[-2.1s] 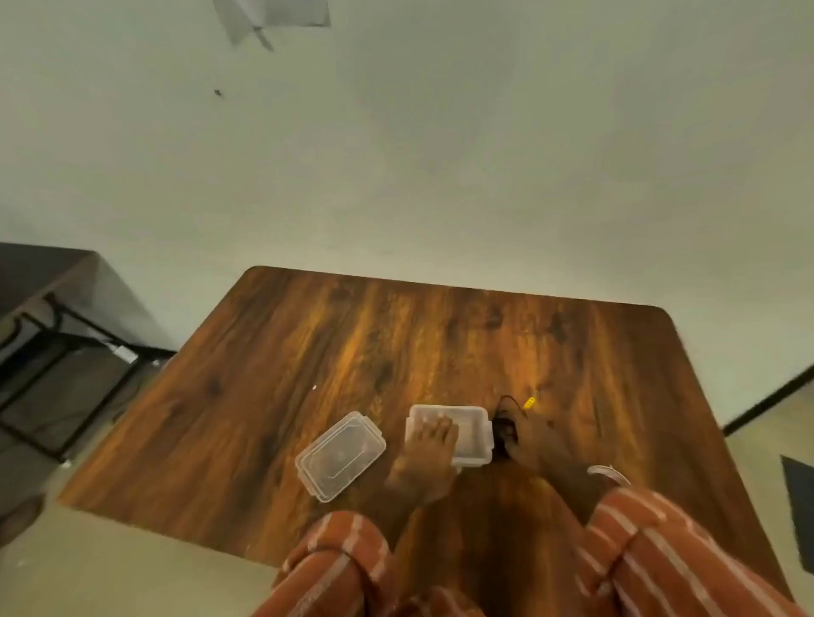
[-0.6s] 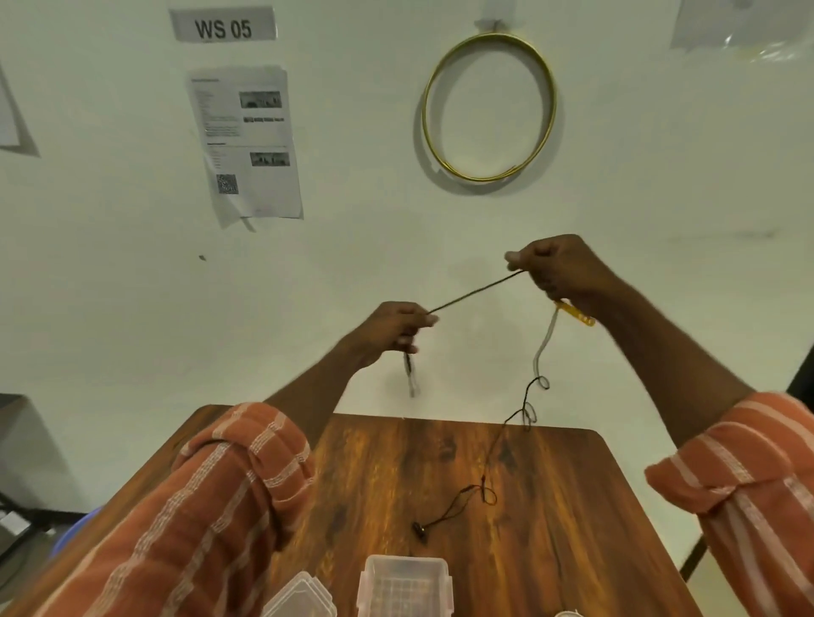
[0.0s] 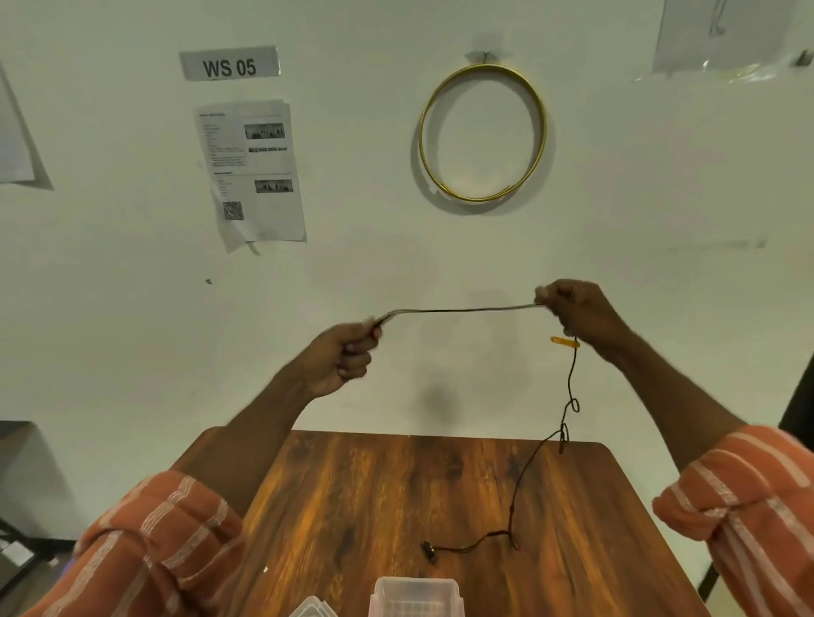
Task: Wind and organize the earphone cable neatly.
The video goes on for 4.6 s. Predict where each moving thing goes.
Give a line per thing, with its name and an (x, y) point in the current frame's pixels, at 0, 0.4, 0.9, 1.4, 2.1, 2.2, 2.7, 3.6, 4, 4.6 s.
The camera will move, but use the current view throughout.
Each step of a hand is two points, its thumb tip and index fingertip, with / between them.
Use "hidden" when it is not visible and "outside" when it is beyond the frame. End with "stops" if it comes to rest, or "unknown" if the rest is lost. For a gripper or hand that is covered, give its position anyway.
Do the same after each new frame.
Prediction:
black earphones with yellow tag: (571, 356) (527, 393) (416, 432) (495, 345) (472, 331) (466, 344) (396, 326) (387, 334) (449, 389) (376, 338)
left hand: (368, 315)/(376, 332) (326, 259)/(334, 270) (397, 208)/(410, 199) (426, 296)/(465, 319) (415, 327)/(440, 363) (415, 315)/(451, 348) (347, 205)/(357, 210) (376, 266)/(385, 274) (423, 355)/(434, 399) (395, 347)/(388, 362)
right hand: (536, 300)/(537, 313) (509, 361)/(509, 381) (403, 361)/(395, 359) (480, 262)/(474, 280) (484, 290)/(479, 304) (482, 285)/(478, 299) (456, 387)/(441, 404) (476, 391)/(465, 394) (488, 313)/(477, 325) (455, 399)/(442, 400)

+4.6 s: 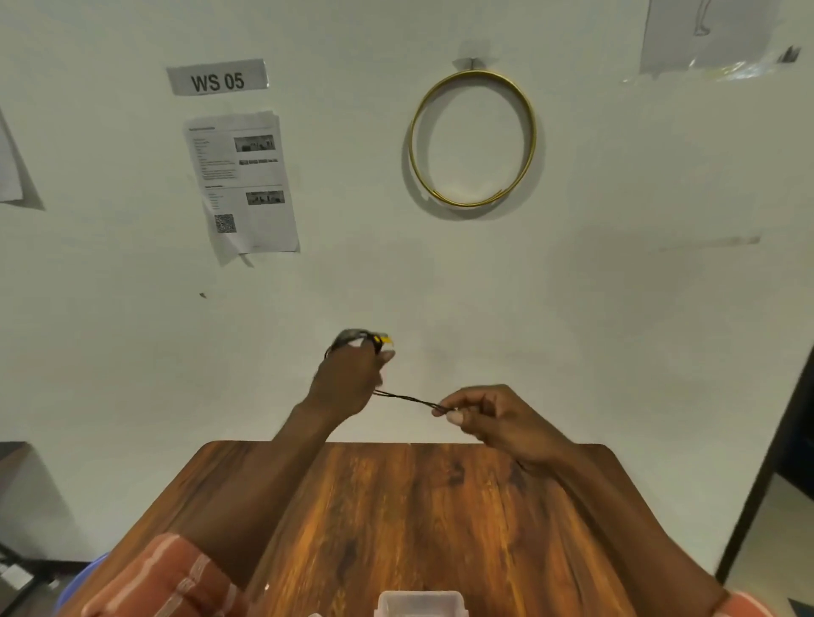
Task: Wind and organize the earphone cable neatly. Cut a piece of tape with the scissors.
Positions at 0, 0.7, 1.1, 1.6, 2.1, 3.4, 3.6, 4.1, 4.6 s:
black earphones with yellow tag: (371, 350) (368, 342) (444, 425) (434, 472) outside outside stops
roll of white tape: hidden hidden hidden hidden outside outside outside (505, 559) (475, 529)
left hand: (391, 358)/(385, 373) (385, 333)/(400, 350) (426, 379)/(426, 421) (433, 451)/(442, 469) (447, 594)/(459, 609) outside outside/(485, 615) (495, 573)/(485, 542) (459, 518)/(458, 509)
right hand: (452, 410)/(439, 412) (419, 438)/(407, 443) (439, 376)/(421, 410) (450, 462)/(433, 464) (482, 614)/(470, 599) outside outside (523, 580)/(533, 573) (475, 559)/(493, 534)

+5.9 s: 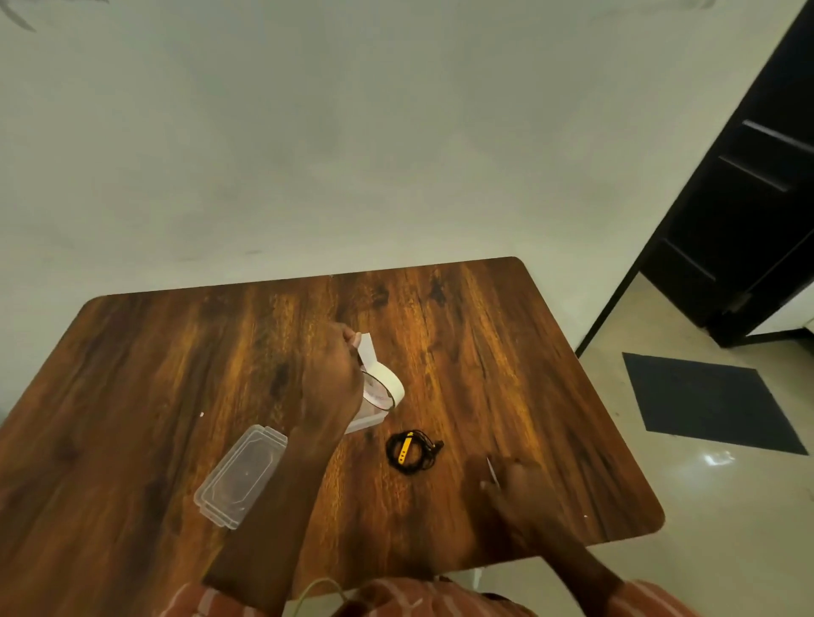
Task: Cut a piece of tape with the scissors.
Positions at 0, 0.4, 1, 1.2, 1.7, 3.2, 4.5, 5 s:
roll of white tape: (380, 385) (384, 383) (359, 384) (355, 378) (345, 377) (326, 354) (343, 343) (349, 346)
small metal scissors: (495, 477) (505, 481) (462, 446) (437, 375) (426, 361) (387, 322) (360, 308) (364, 313)
left hand: (359, 350)/(350, 337) (352, 340)/(343, 331) (338, 329)/(332, 323) (339, 316)/(332, 310) (336, 310)/(325, 302) (316, 279)/(305, 270) (335, 264)/(328, 255) (339, 265)/(332, 255)
right hand: (486, 480)/(494, 469) (494, 492)/(496, 494) (451, 462)/(465, 463) (419, 412)/(418, 388) (427, 361)/(416, 349) (412, 309)/(388, 315) (367, 338)/(367, 322) (372, 338)/(379, 333)

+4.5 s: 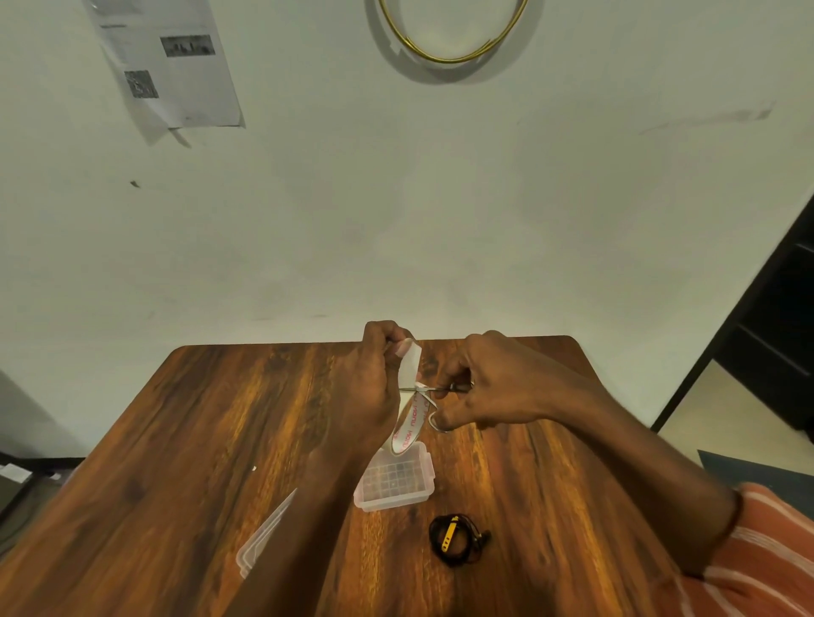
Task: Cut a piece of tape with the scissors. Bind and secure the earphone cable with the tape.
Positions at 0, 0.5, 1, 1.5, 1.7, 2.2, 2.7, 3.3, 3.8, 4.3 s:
roll of white tape: (410, 421) (415, 425) (418, 426) (416, 427) (416, 428) (424, 486) (424, 486) outside (509, 474) (514, 477)
small metal scissors: (432, 393) (437, 399) (436, 401) (433, 401) (433, 400) (436, 429) (538, 570) (542, 563) stops
piece of white tape: hidden hidden hidden hidden hidden (427, 396) (404, 554) (402, 478) (427, 469) (437, 456)
left hand: (406, 346)/(400, 337) (410, 348)/(406, 340) (408, 353)/(402, 340) (406, 359)/(398, 343) (409, 356)/(401, 342) (423, 396)/(429, 393) (395, 547)/(395, 538) (394, 475)/(397, 476) (422, 469)/(417, 455) (438, 456)/(440, 450)
right hand: (430, 418)/(430, 401) (436, 418)/(441, 413) (439, 419)/(448, 416) (434, 420)/(449, 415) (433, 418)/(448, 412) (445, 453)/(454, 445) (530, 592)/(531, 586) (406, 616)/(418, 598) (522, 482)/(525, 496) (457, 438)/(433, 463)

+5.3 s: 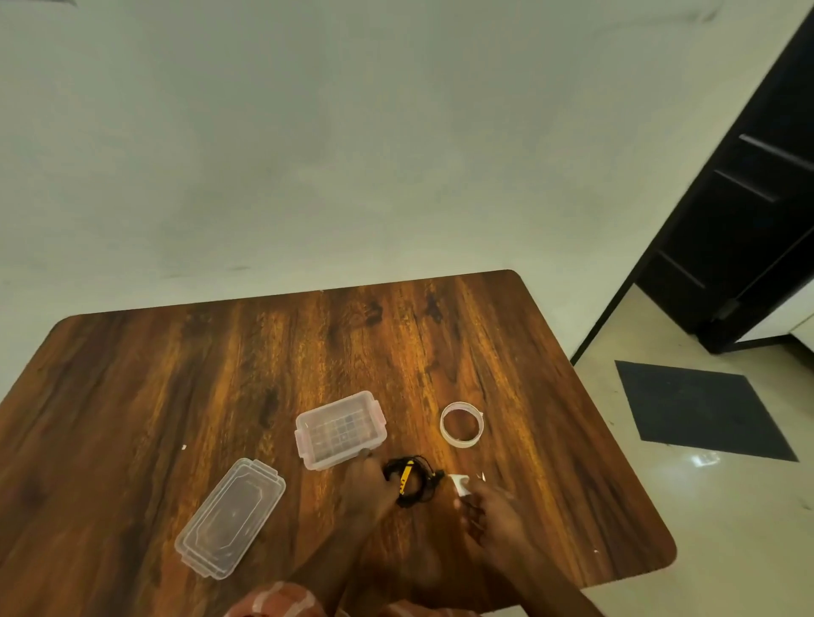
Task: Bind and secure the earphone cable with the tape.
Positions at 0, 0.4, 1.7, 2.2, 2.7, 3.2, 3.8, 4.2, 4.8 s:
black earphones with yellow tag: (411, 480) (414, 477) (409, 462) (415, 420) (421, 411) (386, 424) (410, 444) (405, 448) (398, 444)
piece of white tape: (459, 483) (463, 496) (430, 465) (421, 446) (423, 432) (400, 407) (402, 402) (390, 393) (386, 415)
left hand: (397, 473)/(388, 469) (405, 471)/(392, 453) (411, 452)/(426, 446) (399, 413)/(411, 396) (408, 443)/(425, 409) (409, 420)/(422, 397) (400, 405)/(427, 401) (383, 392)/(373, 381) (383, 407)/(392, 422)
right hand: (462, 486)/(464, 488) (466, 501)/(465, 502) (435, 472)/(435, 471) (429, 452)/(426, 456) (440, 437)/(414, 429) (449, 422)/(405, 406) (415, 408)/(400, 401) (410, 412)/(413, 393) (399, 416)/(399, 412)

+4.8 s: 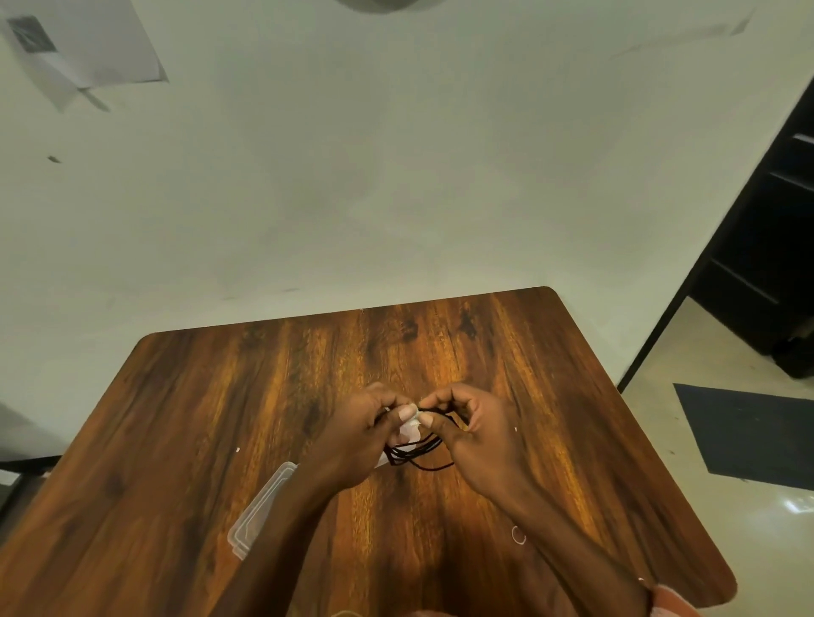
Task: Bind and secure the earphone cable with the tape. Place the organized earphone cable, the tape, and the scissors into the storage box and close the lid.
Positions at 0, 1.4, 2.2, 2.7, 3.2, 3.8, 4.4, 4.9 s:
black earphones with yellow tag: (421, 441) (377, 434) (382, 473) stops
roll of white tape: (495, 435) (495, 435) (495, 435) (495, 435) (495, 435) (402, 433) (366, 466) (366, 466)
small metal scissors: (519, 533) (519, 533) (519, 533) (519, 533) (519, 533) (519, 533) (514, 522) (509, 513)
piece of white tape: (410, 415) (361, 426) (363, 468) (363, 468) (363, 468) hidden hidden hidden
clear plastic storage box: hidden (373, 431) (380, 467) (382, 474) stops
clear plastic lid: (261, 510) (261, 510) (276, 483) (376, 450) (383, 469) stops
left hand: (407, 407)/(416, 422) (359, 431)/(360, 430) (274, 525)/(265, 527) (356, 420)/(355, 419) (346, 468)/(342, 471) (344, 478)/(345, 474) (326, 470)/(335, 478) (333, 469)/(339, 474)
right hand: (421, 416)/(420, 410) (390, 425)/(380, 416) (418, 465)/(419, 450) (423, 445)/(415, 447) (418, 474)/(421, 483) (410, 462)/(406, 455) (473, 494)/(489, 483) (492, 490)/(499, 507)

